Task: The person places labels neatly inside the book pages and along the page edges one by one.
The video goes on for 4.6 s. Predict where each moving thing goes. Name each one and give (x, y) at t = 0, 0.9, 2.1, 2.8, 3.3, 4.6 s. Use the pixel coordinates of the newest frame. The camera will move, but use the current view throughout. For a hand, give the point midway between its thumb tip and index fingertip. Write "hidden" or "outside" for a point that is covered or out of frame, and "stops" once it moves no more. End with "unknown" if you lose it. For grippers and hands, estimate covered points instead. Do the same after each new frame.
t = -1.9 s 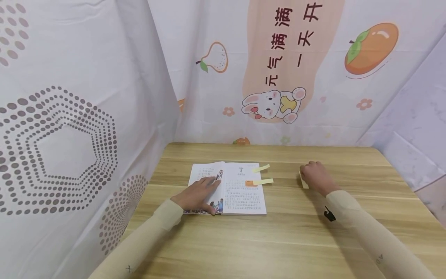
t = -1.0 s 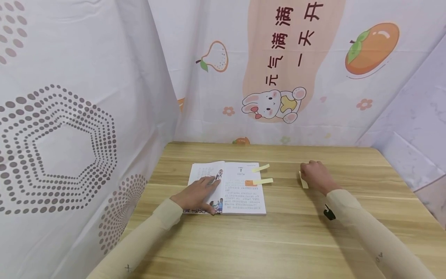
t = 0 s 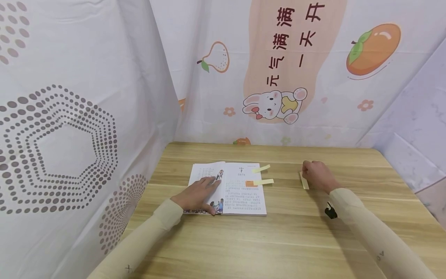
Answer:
yellow sticky label: hidden hidden (282, 180) (280, 185) (275, 190) (259, 198)
right hand: (306, 174) (302, 172) (281, 183) (282, 187) (277, 192) (260, 202)

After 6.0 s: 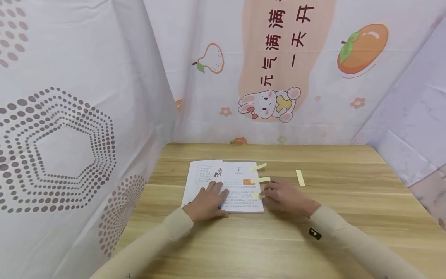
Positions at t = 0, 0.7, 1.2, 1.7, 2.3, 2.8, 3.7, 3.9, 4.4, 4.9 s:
yellow sticky label: (259, 196) (262, 196) (262, 196) (261, 196) (225, 160) (218, 161) (194, 176) (199, 179) (196, 173) (185, 180)
left hand: (227, 207) (224, 211) (229, 209) (225, 208) (216, 199) (221, 197) (226, 198) (230, 199) (224, 201) (227, 207)
right hand: (263, 199) (296, 184) (300, 185) stops

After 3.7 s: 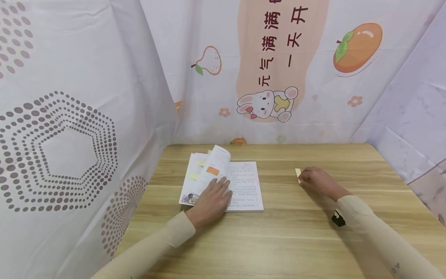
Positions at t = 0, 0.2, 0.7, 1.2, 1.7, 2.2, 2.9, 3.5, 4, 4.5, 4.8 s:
yellow sticky label: (194, 176) (199, 179) (196, 173) (185, 180) (194, 175) (196, 176) (190, 186) (184, 189) (180, 192) stops
left hand: (226, 197) (230, 198) (223, 200) (226, 206) (222, 204) (218, 196) (212, 195) (211, 202) (217, 202) stops

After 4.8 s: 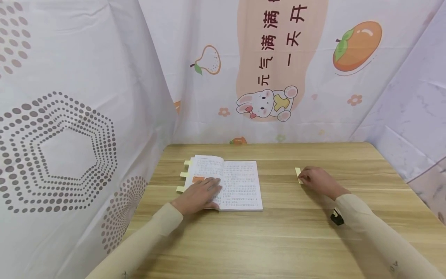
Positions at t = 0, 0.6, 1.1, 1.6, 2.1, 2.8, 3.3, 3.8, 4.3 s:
right hand: (301, 180) (301, 179) (298, 177) (299, 174) (301, 174) (301, 174) (299, 171) stops

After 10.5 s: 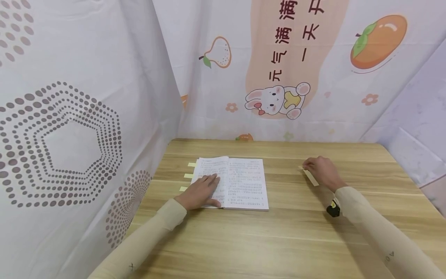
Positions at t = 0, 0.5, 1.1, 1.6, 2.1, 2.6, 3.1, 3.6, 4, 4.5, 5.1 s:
yellow sticky label: (302, 167) (298, 166) (294, 165) (281, 164) (267, 164) (259, 165) (258, 165) (258, 165) (260, 165) (264, 165) (264, 165)
right hand: (304, 168) (301, 167) (291, 167) (277, 166) (267, 165) (262, 164) (260, 169) (260, 169) (259, 169) (265, 166) (295, 171)

